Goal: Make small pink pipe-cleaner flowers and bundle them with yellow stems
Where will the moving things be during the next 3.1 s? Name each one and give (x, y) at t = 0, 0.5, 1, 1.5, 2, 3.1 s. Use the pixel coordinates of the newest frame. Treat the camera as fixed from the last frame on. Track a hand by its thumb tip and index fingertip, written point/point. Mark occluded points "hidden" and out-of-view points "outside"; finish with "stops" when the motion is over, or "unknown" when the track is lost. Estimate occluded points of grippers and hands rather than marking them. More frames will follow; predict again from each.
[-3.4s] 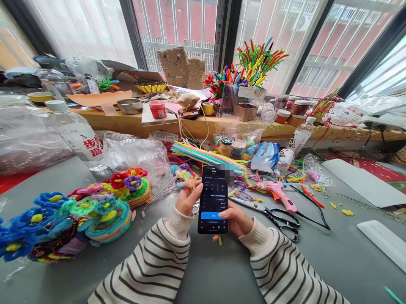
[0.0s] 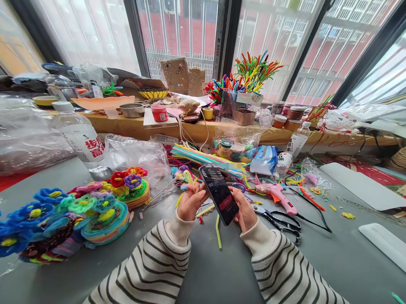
right hand: (233, 189)/(226, 189) (233, 189)/(226, 188) (232, 189)/(225, 188) (231, 191)/(222, 190) (231, 191)/(222, 191) (233, 188)/(221, 197)

